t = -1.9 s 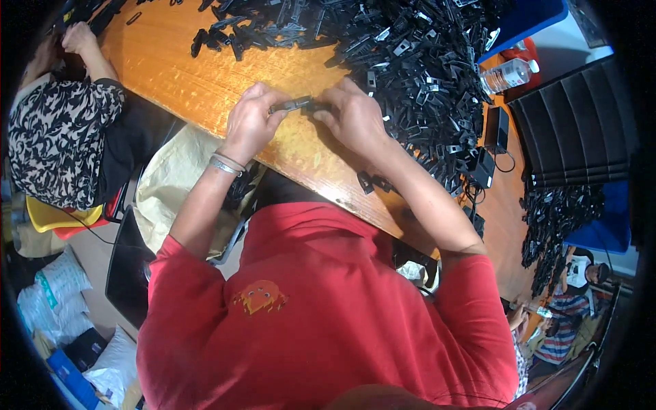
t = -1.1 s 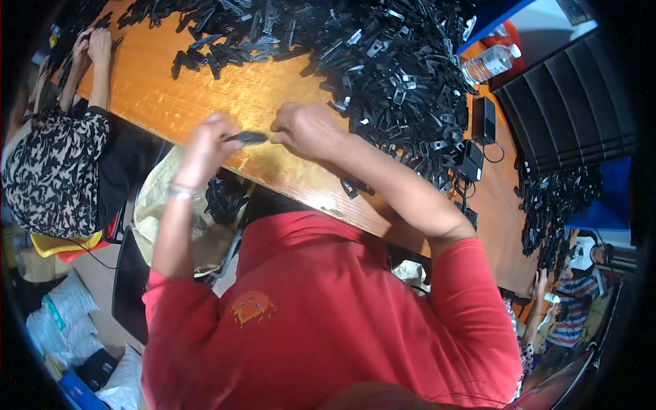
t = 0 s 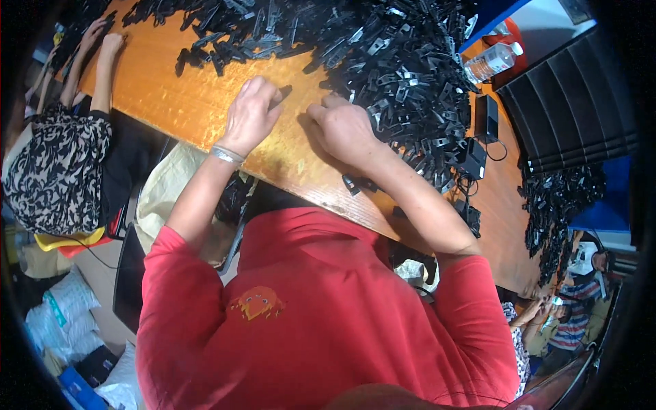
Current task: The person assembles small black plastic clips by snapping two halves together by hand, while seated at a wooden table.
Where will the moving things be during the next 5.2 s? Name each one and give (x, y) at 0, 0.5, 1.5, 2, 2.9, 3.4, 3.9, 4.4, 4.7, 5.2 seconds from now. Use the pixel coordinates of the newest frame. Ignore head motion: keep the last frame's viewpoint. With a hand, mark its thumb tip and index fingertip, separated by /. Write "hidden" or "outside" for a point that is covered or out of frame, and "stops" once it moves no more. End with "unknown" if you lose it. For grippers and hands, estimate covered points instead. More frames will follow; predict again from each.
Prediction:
long black clip half: (281, 95) (267, 118) (214, 157) hidden hidden hidden hidden hidden hidden hidden
short black clip half with metal spring: hidden (297, 127) (225, 160) hidden hidden hidden hidden hidden hidden hidden
long black clip half: hidden hidden hidden hidden (296, 110) (286, 119) (286, 132) (261, 142) hidden hidden
short black clip half with metal spring: hidden hidden hidden hidden (307, 126) (297, 132) (307, 129) (274, 141) hidden hidden
left hand: (275, 104)/(274, 99) (256, 128)/(259, 118) (200, 160)/(203, 149) (284, 60)/(285, 45) (287, 116)/(283, 110) (278, 127)/(276, 119) (281, 140)/(279, 130) (260, 148)/(257, 140) (224, 123)/(229, 107) (276, 95)/(277, 80)
right hand: (314, 124)/(316, 119) (308, 134)/(304, 127) (282, 142)/(278, 132) (332, 121)/(325, 112) (321, 145)/(326, 135) (299, 139)/(300, 129) (312, 139)/(310, 123) (287, 143)/(291, 140) (329, 122)/(330, 116) (322, 130)/(321, 124)

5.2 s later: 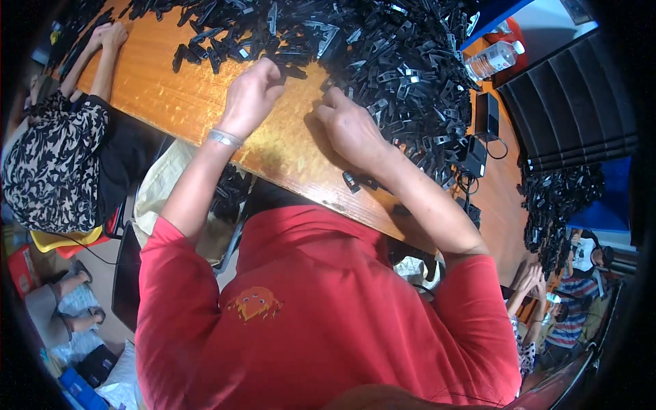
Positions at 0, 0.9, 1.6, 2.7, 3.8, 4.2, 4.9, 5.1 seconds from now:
long black clip half: (277, 79) (273, 122) (255, 122) hidden hidden hidden hidden hidden
short black clip half with metal spring: hidden (296, 115) (268, 121) hidden hidden hidden hidden hidden
long black clip half: hidden (286, 71) (286, 71) (293, 78) (280, 126) (272, 127) (247, 142) hidden
short black clip half with metal spring: hidden hidden hidden hidden (313, 134) (295, 125) (259, 144) hidden
left hand: (276, 90)/(277, 74) (263, 133)/(260, 122) (258, 128)/(253, 119) (284, 81)/(282, 74) (272, 132)/(270, 120) (269, 133)/(265, 124) (235, 151)/(234, 140) (203, 137)/(212, 119)
right hand: (323, 125)/(322, 119) (296, 127)/(293, 113) (273, 126)/(272, 117) (318, 135)/(314, 129) (325, 139)/(322, 132) (299, 132)/(301, 121) (274, 148)/(281, 142) (327, 112)/(328, 105)

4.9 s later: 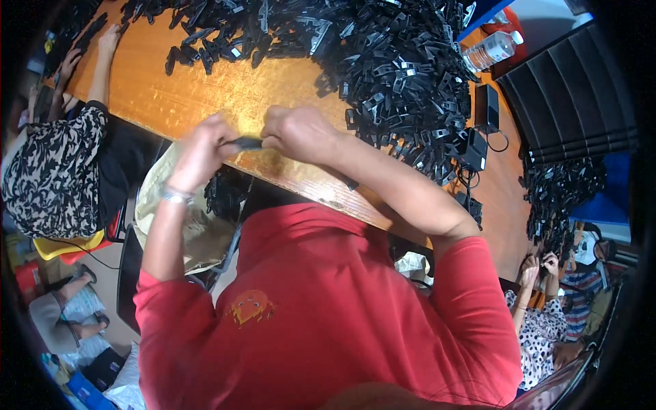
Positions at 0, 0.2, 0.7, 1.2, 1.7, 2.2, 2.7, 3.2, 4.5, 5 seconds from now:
long black clip half: hidden hidden hidden (288, 104) (278, 110) (261, 118) hidden hidden hidden hidden
short black clip half with metal spring: hidden hidden hidden (324, 132) (300, 103) (274, 115) hidden hidden hidden hidden
long black clip half: hidden hidden hidden (257, 52) (257, 52) (257, 52) (257, 52) (278, 83) (220, 168) hidden
short black clip half with metal spring: hidden hidden hidden hidden hidden hidden hidden (301, 118) (226, 173) hidden
left hand: (230, 151)/(229, 141) (198, 139)/(205, 121) (284, 63)/(285, 51) (278, 105)/(278, 96) (271, 119)/(268, 111) (259, 123)/(254, 116) (249, 72)/(243, 57) (263, 91)/(260, 90) (202, 167)/(206, 155) (297, 65)/(288, 56)
right hand: (269, 147)/(276, 141) (321, 109)/(322, 101) (319, 109)/(317, 103) (324, 140)/(322, 129) (303, 113)/(300, 99) (279, 122)/(282, 113) (318, 89)/(315, 85) (308, 126)/(306, 115) (297, 132)/(297, 123) (303, 109)/(315, 106)

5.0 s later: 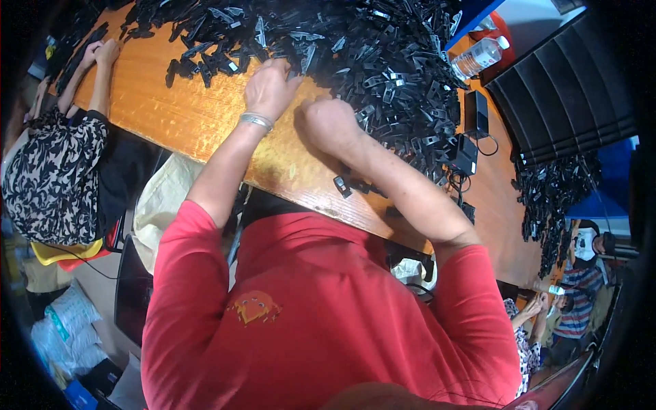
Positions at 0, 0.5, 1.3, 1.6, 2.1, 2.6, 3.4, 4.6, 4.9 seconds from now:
long black clip half: (291, 75) (285, 110) (277, 125) (270, 136) hidden hidden hidden hidden hidden
short black clip half with metal spring: hidden (300, 137) (296, 123) (282, 134) hidden hidden hidden hidden hidden
long black clip half: hidden (276, 86) (276, 86) (276, 86) (276, 86) (282, 97) (280, 126) hidden hidden
short black clip half with metal spring: hidden hidden hidden hidden (331, 142) (321, 138) (299, 125) hidden hidden
short black clip half with metal spring: (342, 187) (342, 187) (342, 187) (342, 187) (342, 187) (342, 187) (342, 187) (335, 162) (326, 152)
left hand: (294, 78)/(285, 69) (269, 118)/(262, 115) (271, 133)/(269, 124) (259, 142)/(254, 135) (246, 120)/(244, 104) (274, 103)/(272, 95) (276, 132)/(274, 125) (238, 136)/(243, 120) (306, 89)/(305, 81)
right hand: (300, 120)/(311, 117) (309, 133)/(304, 127) (302, 128)/(297, 118) (292, 131)/(288, 123) (343, 166)/(340, 159) (330, 147)/(327, 140) (305, 131)/(308, 121) (334, 167)/(325, 155) (316, 158)/(319, 148)

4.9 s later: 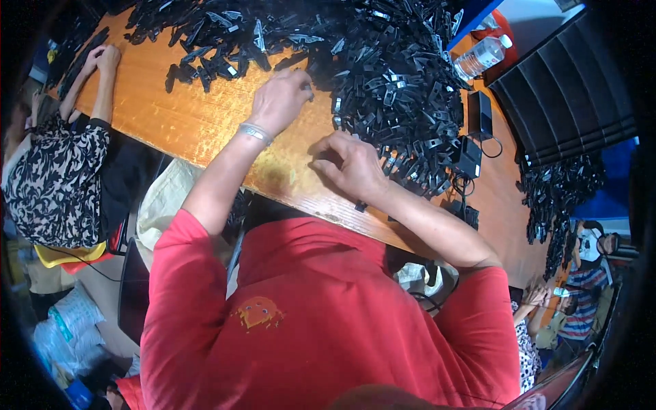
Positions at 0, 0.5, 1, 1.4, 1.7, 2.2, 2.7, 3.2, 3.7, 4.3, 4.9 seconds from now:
long black clip half: (306, 89) (283, 130) (274, 128) (275, 158) (198, 193) hidden hidden hidden hidden hidden hidden
short black clip half with metal spring: (326, 157) (308, 132) (285, 127) (286, 156) (203, 185) hidden hidden hidden hidden hidden hidden
long black clip half: hidden hidden hidden hidden hidden hidden hidden hidden (276, 82) (279, 125) (275, 138)
short black clip half with metal spring: hidden (365, 204) (365, 204) (365, 204) (365, 204) (365, 204) (378, 218) (347, 176) (315, 135) (309, 132) (302, 139)
left hand: (306, 92)/(305, 84) (278, 137)/(274, 125) (279, 136)/(271, 127) (274, 162)/(266, 154) (201, 200)/(194, 195) (193, 200)/(188, 183) (252, 84)/(260, 64) (266, 65)/(272, 58) (270, 80)/(272, 78) (270, 134)/(268, 121) (266, 145)/(264, 136)
right hand: (317, 163)/(319, 153) (313, 142)/(312, 130) (294, 131)/(293, 128) (299, 160)/(292, 147) (334, 168)/(324, 160) (362, 196)/(354, 184) (382, 219)/(369, 198) (341, 159)/(340, 154) (330, 143)/(327, 133) (312, 139)/(308, 132) (307, 149)/(308, 137)

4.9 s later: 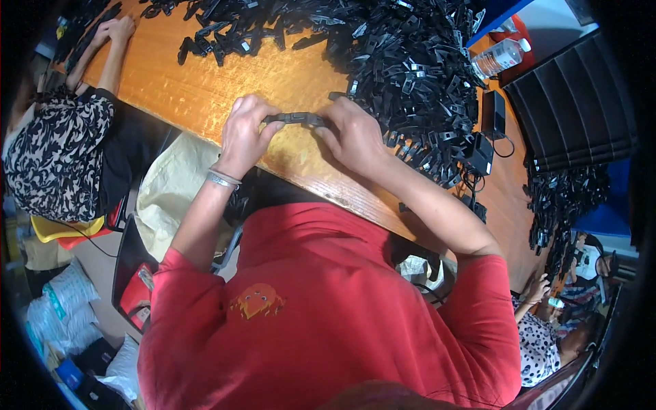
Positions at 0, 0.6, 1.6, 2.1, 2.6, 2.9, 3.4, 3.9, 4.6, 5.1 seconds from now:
long black clip half: (287, 118) (269, 122) hidden hidden hidden hidden hidden hidden hidden hidden
short black clip half with metal spring: (316, 121) (281, 120) hidden hidden hidden hidden hidden hidden hidden hidden
long black clip half: hidden hidden hidden (270, 98) (275, 108) (278, 106) (277, 116) (265, 115) hidden hidden
short black clip half with metal spring: hidden hidden hidden (322, 134) (333, 134) (333, 134) (302, 112) (278, 114) hidden hidden
long black clip half: hidden hidden hidden (264, 59) (264, 59) (264, 59) (264, 59) (264, 59) (271, 61) (272, 117)
left hand: (276, 125)/(275, 115) (270, 127)/(267, 118) (239, 58)/(243, 48) (263, 106)/(271, 103) (266, 108)/(271, 93) (280, 116)/(273, 102) (272, 124)/(271, 115) (268, 121)/(267, 113) (272, 68)/(271, 58) (264, 125)/(261, 117)
right hand: (320, 131)/(321, 119) (291, 123)/(292, 120) (329, 135)/(322, 125) (336, 140)/(335, 134) (339, 145)/(337, 129) (338, 142)/(337, 128) (303, 121)/(302, 110) (282, 121)/(283, 112) (331, 97)/(332, 93) (321, 134)/(325, 127)

